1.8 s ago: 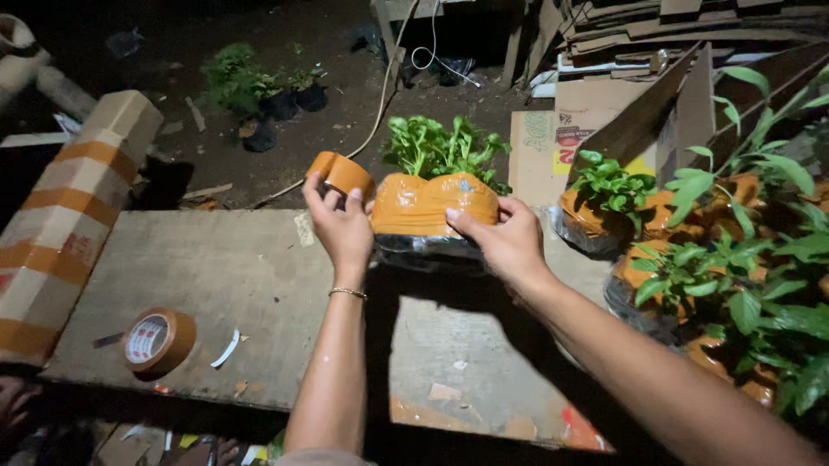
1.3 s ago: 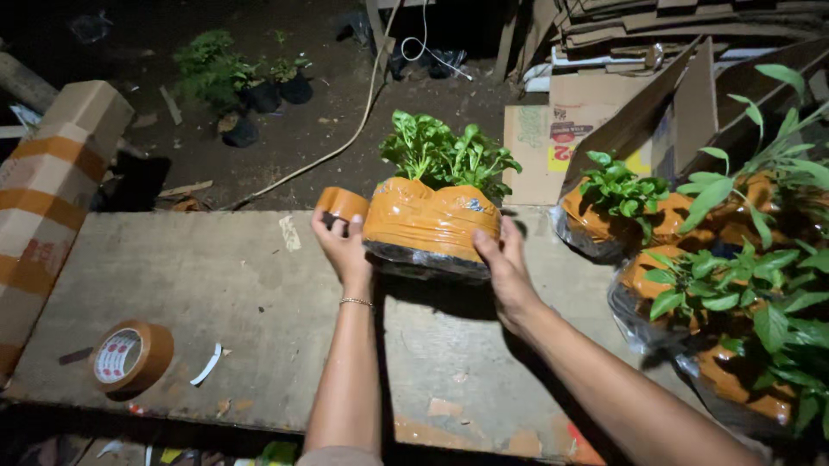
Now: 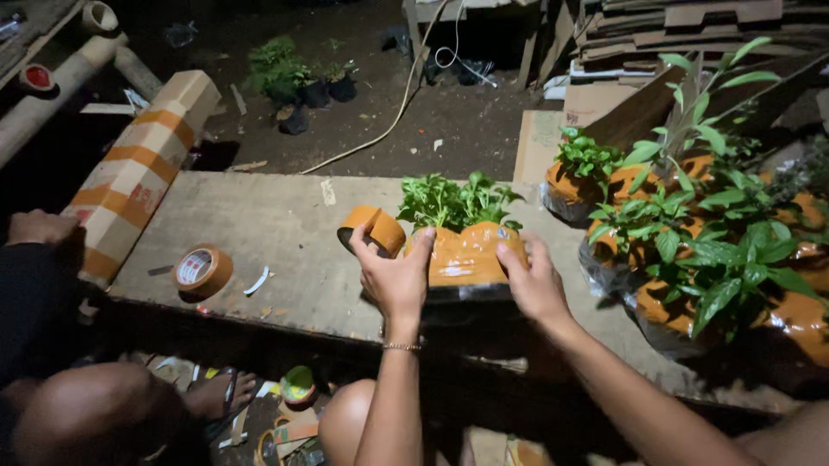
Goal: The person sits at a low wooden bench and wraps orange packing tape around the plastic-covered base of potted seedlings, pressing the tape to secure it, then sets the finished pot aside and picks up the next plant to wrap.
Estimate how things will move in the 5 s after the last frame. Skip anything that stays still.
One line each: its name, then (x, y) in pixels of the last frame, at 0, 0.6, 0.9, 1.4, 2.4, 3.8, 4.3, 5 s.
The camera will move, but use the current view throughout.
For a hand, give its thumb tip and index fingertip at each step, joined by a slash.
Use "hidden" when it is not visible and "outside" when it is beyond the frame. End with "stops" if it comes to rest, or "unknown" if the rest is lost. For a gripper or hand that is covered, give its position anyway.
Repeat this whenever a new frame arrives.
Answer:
orange packing tape roll: (370, 232) (381, 236) (343, 251) (482, 382) (543, 245) (418, 273) (427, 267) (517, 239)
left hand: (429, 231)/(366, 223) (432, 237)/(372, 229) (352, 242)/(315, 238) (428, 375)/(425, 369) (388, 271)/(393, 282) (410, 279)/(408, 293) (400, 277)/(400, 290) (385, 274)/(384, 288)
right hand: (503, 243)/(520, 236) (503, 232)/(523, 243) (529, 228)/(552, 206) (484, 410)/(502, 351) (520, 236)/(537, 222) (379, 253)/(382, 246) (383, 245)/(392, 232) (463, 204)/(478, 191)

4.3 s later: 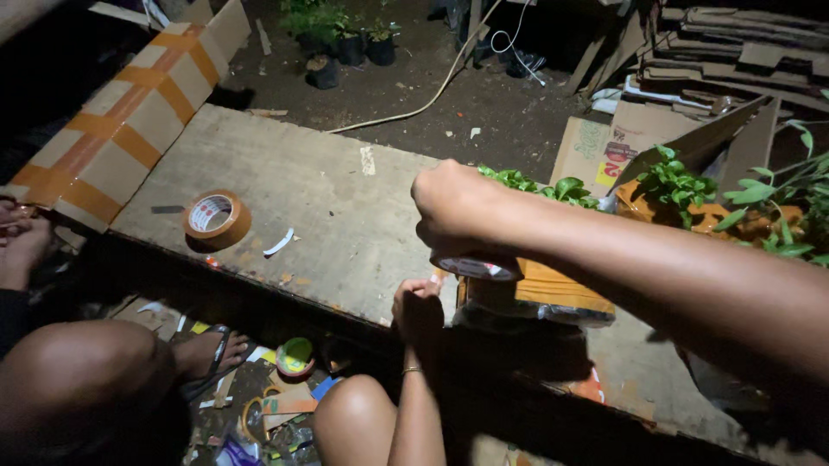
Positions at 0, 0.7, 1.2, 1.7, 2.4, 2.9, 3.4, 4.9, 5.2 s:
orange packing tape roll: (477, 263) (593, 254) (522, 262) (561, 276) (554, 264) (538, 264) (468, 246) (283, 244) (291, 244)
left hand: (434, 265)/(429, 278) (418, 259)/(413, 273) (440, 271)/(436, 283) (444, 282)/(426, 278) (435, 226)/(446, 259) (477, 248)/(446, 211) (444, 239)/(441, 226) (268, 227)/(303, 211) (275, 228)/(310, 211)
right hand: (433, 229)/(445, 217) (543, 205)/(558, 193) (470, 219)/(482, 203) (519, 229)/(528, 218) (568, 221)/(562, 243) (544, 212)/(539, 230) (591, 246)/(592, 229) (538, 291)/(573, 281) (519, 303)/(520, 296)

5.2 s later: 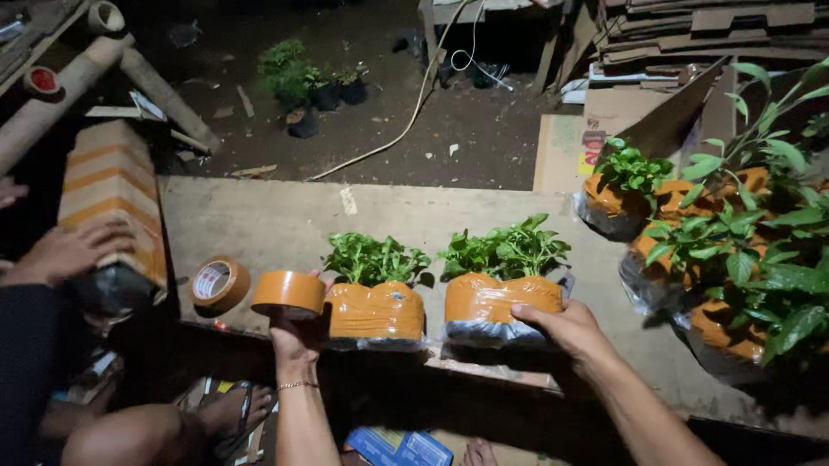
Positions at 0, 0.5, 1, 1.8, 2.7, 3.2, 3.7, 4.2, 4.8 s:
orange-taped seedling bundle: (501, 298) (536, 301) (463, 294) (454, 291) (427, 317) (426, 322) (485, 299) (461, 302) (472, 296)
orange packing tape roll: (289, 294) (317, 300) (351, 311) (350, 316) (341, 319) (346, 311) (441, 296) (378, 291) (425, 277)
left hand: (271, 282)/(302, 260) (310, 291)/(330, 268) (341, 309)/(357, 276) (341, 307)/(367, 277) (190, 220)/(173, 219) (85, 199)/(140, 178) (244, 247)/(273, 221) (93, 213)/(135, 183) (384, 310)/(358, 259)
right hand: (517, 310)/(518, 302) (549, 321)/(577, 300) (497, 299)/(494, 282) (481, 286)/(482, 279) (318, 333)/(329, 311) (292, 304)/(313, 284) (373, 283)/(402, 259) (328, 281)/(338, 267) (378, 257)/(396, 244)

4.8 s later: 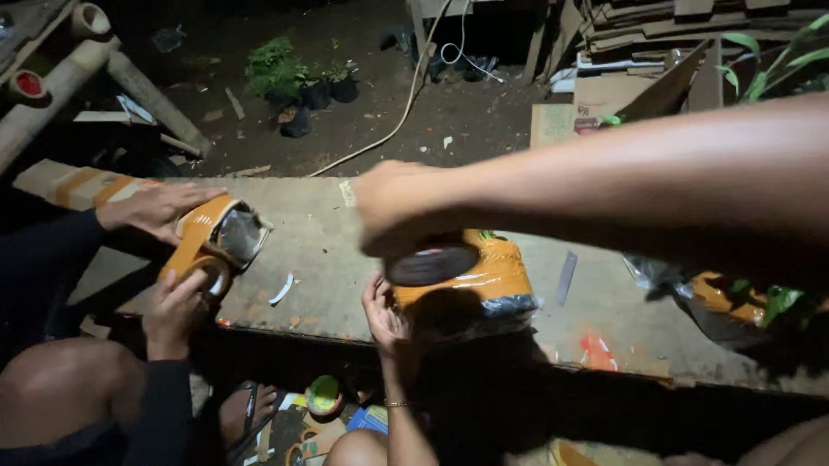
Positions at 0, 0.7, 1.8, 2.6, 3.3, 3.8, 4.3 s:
orange-taped seedling bundle: (477, 278) (449, 283) (470, 284) (475, 283) (446, 275) (423, 281) (447, 285)
orange packing tape roll: (430, 260) (536, 257) (577, 265) (531, 292) (524, 279) (506, 269) (532, 270)
left hand: (392, 295)/(361, 247) (431, 330)/(380, 277) (492, 340)/(460, 246) (492, 334)/(479, 248) (491, 320)/(490, 268) (351, 318)/(352, 299) (386, 353)/(372, 328)
right hand: (383, 242)/(400, 229) (461, 232)/(502, 237) (530, 232)/(565, 268) (499, 263)/(504, 266) (488, 234)/(495, 250) (485, 275)/(491, 260) (514, 275)/(522, 261)

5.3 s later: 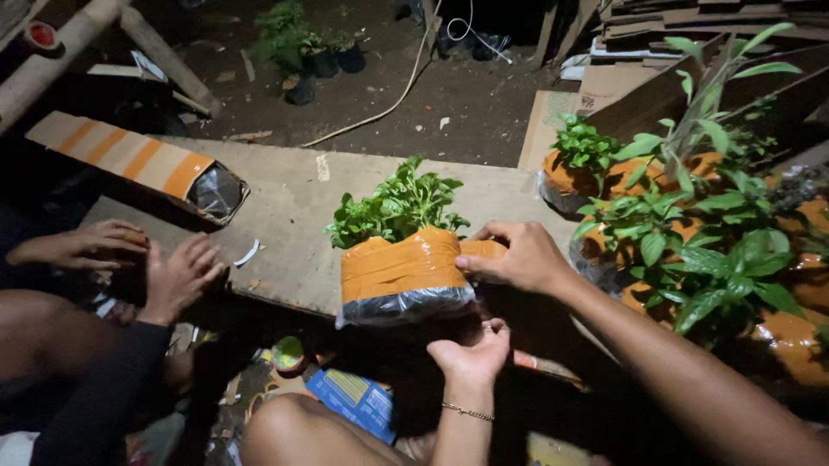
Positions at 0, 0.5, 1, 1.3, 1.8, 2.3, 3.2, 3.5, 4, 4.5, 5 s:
orange-taped seedling bundle: hidden hidden hidden hidden hidden hidden (348, 267) (363, 272) (357, 270) (360, 273) (362, 276)
orange-taped seedling bundle: (403, 265) (361, 257) (323, 250) (311, 253) (287, 251) (289, 255) (290, 251) (293, 252) (297, 252) (304, 243) (310, 240)
orange packing tape roll: (487, 256) (451, 248) (392, 245) (365, 244) (344, 242) (343, 244) (416, 256) (414, 291) (431, 313) (414, 316) (409, 309)
left hand: (378, 302)/(402, 283) (408, 303)/(438, 298) (378, 314)/(369, 298) (396, 300)/(305, 302) (348, 266)/(256, 257) (168, 214)/(131, 208) (336, 265)/(317, 267) (338, 270)/(319, 270) (343, 280)/(325, 278) (362, 233)/(284, 223) (337, 222)/(272, 219)
right hand: (464, 266)/(480, 247) (418, 230)/(428, 223) (353, 217)/(369, 211) (332, 221)/(360, 216) (307, 214)/(342, 210) (307, 212)/(324, 205) (377, 218)/(398, 213) (399, 240)/(417, 232) (405, 273)/(425, 257) (392, 278)/(412, 263) (385, 280)/(406, 259)

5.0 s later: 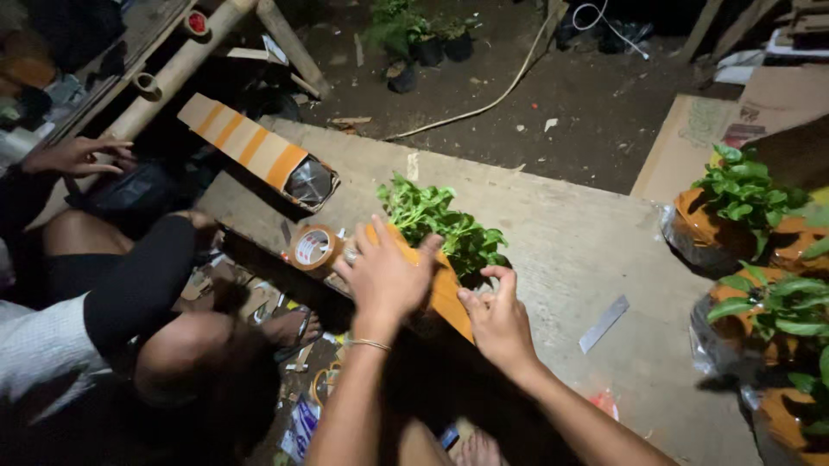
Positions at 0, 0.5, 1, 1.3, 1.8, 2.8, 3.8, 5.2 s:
orange-taped seedling bundle: (441, 287) (442, 290) (552, 336) (482, 264) (478, 285) (482, 288) (524, 291) (495, 270)
orange-taped seedling bundle: (395, 243) (388, 257) (495, 295) hidden hidden hidden (598, 354) (575, 308)
orange packing tape roll: (484, 331) (485, 332) (629, 366) (534, 286) (461, 270) (619, 336) (609, 290) (701, 388)
left hand: (424, 231)/(362, 217) (361, 231)/(395, 232) (467, 276)/(513, 241) (452, 254)/(445, 232) (469, 310)/(439, 200) (461, 328)/(459, 242) (528, 345)/(522, 242) (581, 378)/(606, 278)
right hand: (464, 295)/(490, 276) (458, 319)/(503, 283) (579, 359)/(665, 293) (491, 247)/(550, 213) (431, 250)/(464, 230) (591, 282)/(610, 316) (598, 272)/(614, 277) (662, 314)/(665, 358)

